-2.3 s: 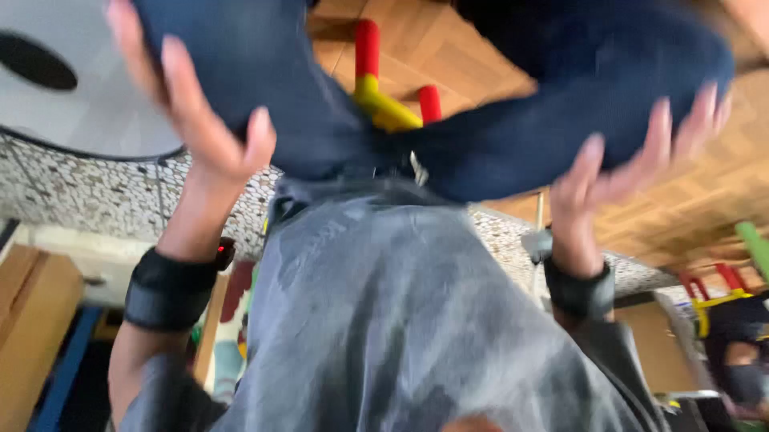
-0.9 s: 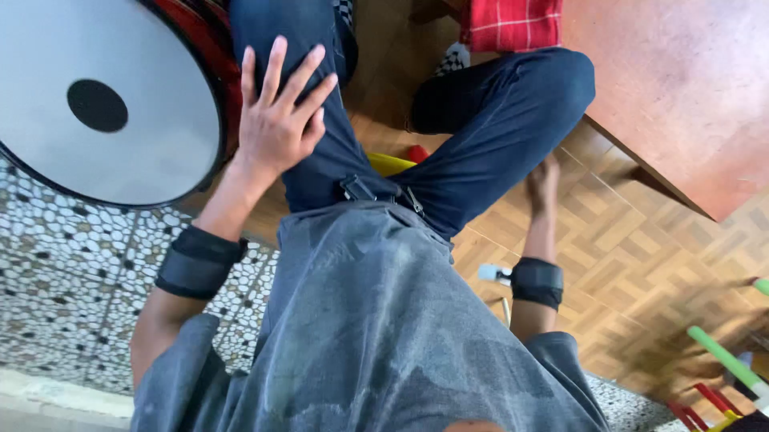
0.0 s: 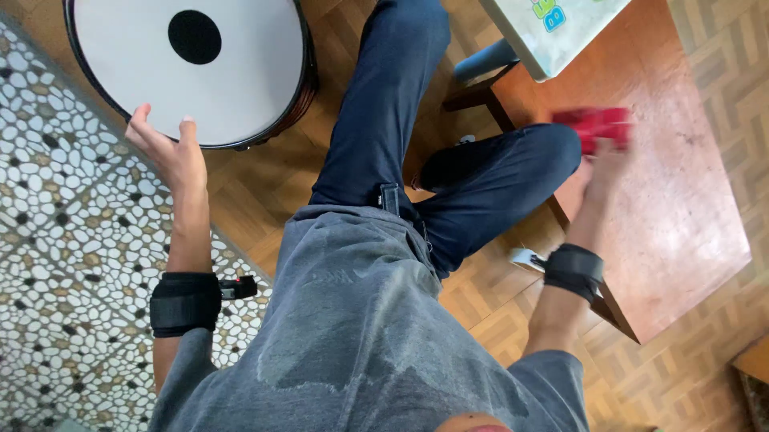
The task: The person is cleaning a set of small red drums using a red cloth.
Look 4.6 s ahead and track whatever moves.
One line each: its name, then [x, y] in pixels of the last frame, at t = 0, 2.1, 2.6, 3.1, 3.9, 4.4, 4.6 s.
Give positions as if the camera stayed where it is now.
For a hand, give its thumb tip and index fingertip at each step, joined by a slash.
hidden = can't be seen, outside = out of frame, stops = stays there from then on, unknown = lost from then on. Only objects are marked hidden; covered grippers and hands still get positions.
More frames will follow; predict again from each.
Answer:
red checked cloth: [592, 128] [569, 41] [593, 2] outside outside outside outside
right hand: [602, 133]/[614, 128] [583, 44]/[607, 24] [573, 45]/[625, 20] [591, 30]/[642, 29] [582, 29]/[607, 26] [580, 28]/[610, 16] [556, 27]/[612, 17]

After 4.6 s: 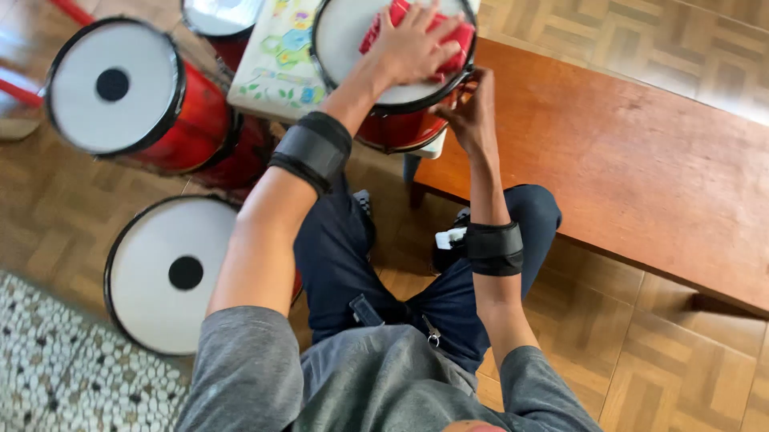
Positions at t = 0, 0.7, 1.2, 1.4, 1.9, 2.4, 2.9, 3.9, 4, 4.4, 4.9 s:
red checked cloth: [418, 38] [358, 4] [366, 47] [368, 50] [364, 12] [363, 15] [381, 41] [377, 20] [377, 37] [382, 37] outside
small red drum with white head: [395, 58] [382, 46] [385, 61] [386, 58] [387, 49] [382, 53] [391, 57] [387, 48] [389, 53] [401, 43] [399, 41]
left hand: [448, 58]/[458, 22] [391, 2]/outside [393, 60]/[397, 37] [400, 63]/[404, 26] [402, 17]/outside [399, 19]/outside [415, 52]/[414, 17] [413, 23]/outside [412, 42]/[407, 9] [420, 41]/[418, 8] outside
right hand: [424, 108]/[461, 71] [403, 107]/[439, 86] [403, 112]/[439, 82] [405, 110]/[440, 83] [404, 108]/[443, 79] [400, 113]/[439, 88] [406, 109]/[443, 85] [402, 106]/[441, 80] [404, 105]/[441, 74] [411, 98]/[451, 73] [412, 101]/[452, 70]

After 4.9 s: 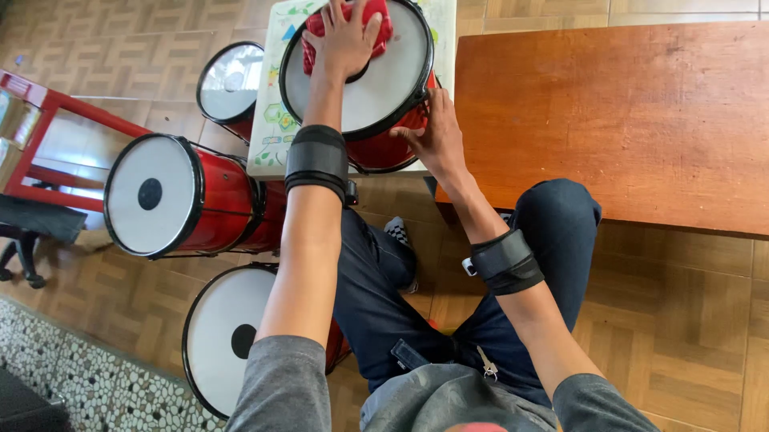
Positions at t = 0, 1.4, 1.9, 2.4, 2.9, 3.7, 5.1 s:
red checked cloth: [346, 31] [336, 36] [336, 55] [345, 95] [325, 66] [336, 88] hidden
small red drum with white head: [358, 79] [358, 82] [359, 97] [365, 103] [359, 97] [365, 96] [350, 94]
left hand: [378, 21]/outside [369, 26]/[343, 2] [364, 48]/[341, 29] [377, 92]/[357, 75] [358, 57]/[334, 43] [369, 87]/[349, 68] unknown
right hand: [389, 130]/[419, 88] [389, 130]/[416, 92] [390, 141]/[422, 80] [396, 144]/[425, 109] [390, 143]/[418, 106] [397, 142]/[427, 96] [386, 140]/[417, 99]

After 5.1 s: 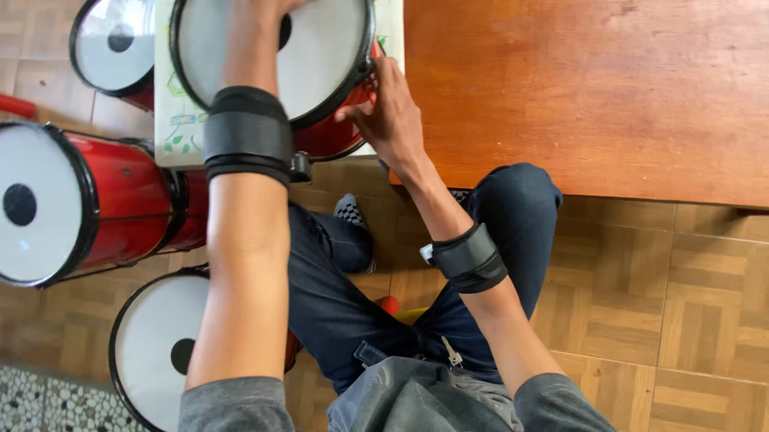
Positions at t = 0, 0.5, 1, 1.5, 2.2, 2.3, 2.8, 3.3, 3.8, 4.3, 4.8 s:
red checked cloth: hidden outside [291, 60] [300, 3] [299, 24] [299, 54] [282, 51] outside [248, 24] [254, 62] outside
right hand: [330, 114]/[365, 59] [329, 108]/[365, 42] [335, 111]/[368, 63] [327, 111]/[361, 46] [326, 116]/[356, 58] [327, 119]/[358, 69] [326, 121]/[361, 75] [323, 122]/[355, 73] [318, 113]/[350, 57] stops

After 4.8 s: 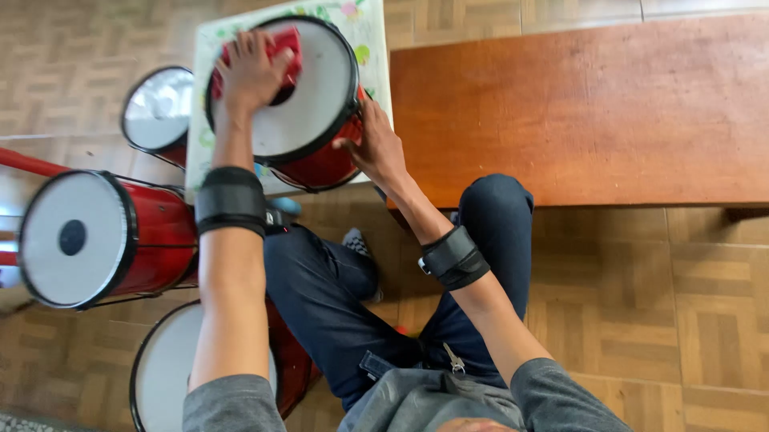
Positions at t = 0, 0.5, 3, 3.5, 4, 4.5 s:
red checked cloth: [258, 61] [259, 63] hidden [256, 53] [268, 65] [274, 65]
small red drum with white head: [287, 101] [288, 98] [286, 145] [286, 87] [288, 71] [289, 74]
right hand: [331, 143]/[356, 96] [332, 141]/[358, 93] [441, 339]/[446, 369] [335, 122]/[354, 69] [336, 117]/[363, 88] [337, 120]/[365, 90]

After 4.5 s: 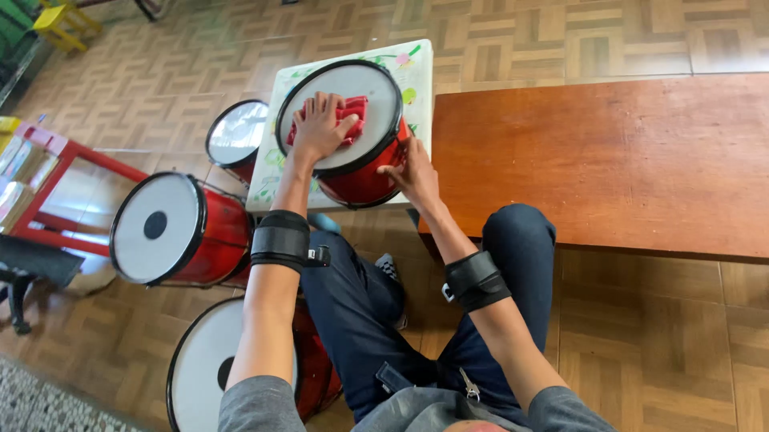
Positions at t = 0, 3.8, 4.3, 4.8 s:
red checked cloth: [330, 121] [369, 92] [333, 100] [298, 109]
left hand: [356, 120]/[341, 105] [395, 86]/[392, 75] unknown
right hand: [376, 170]/[404, 147] [395, 161]/[405, 145] [398, 159]/[410, 145] [394, 167]/[405, 144]

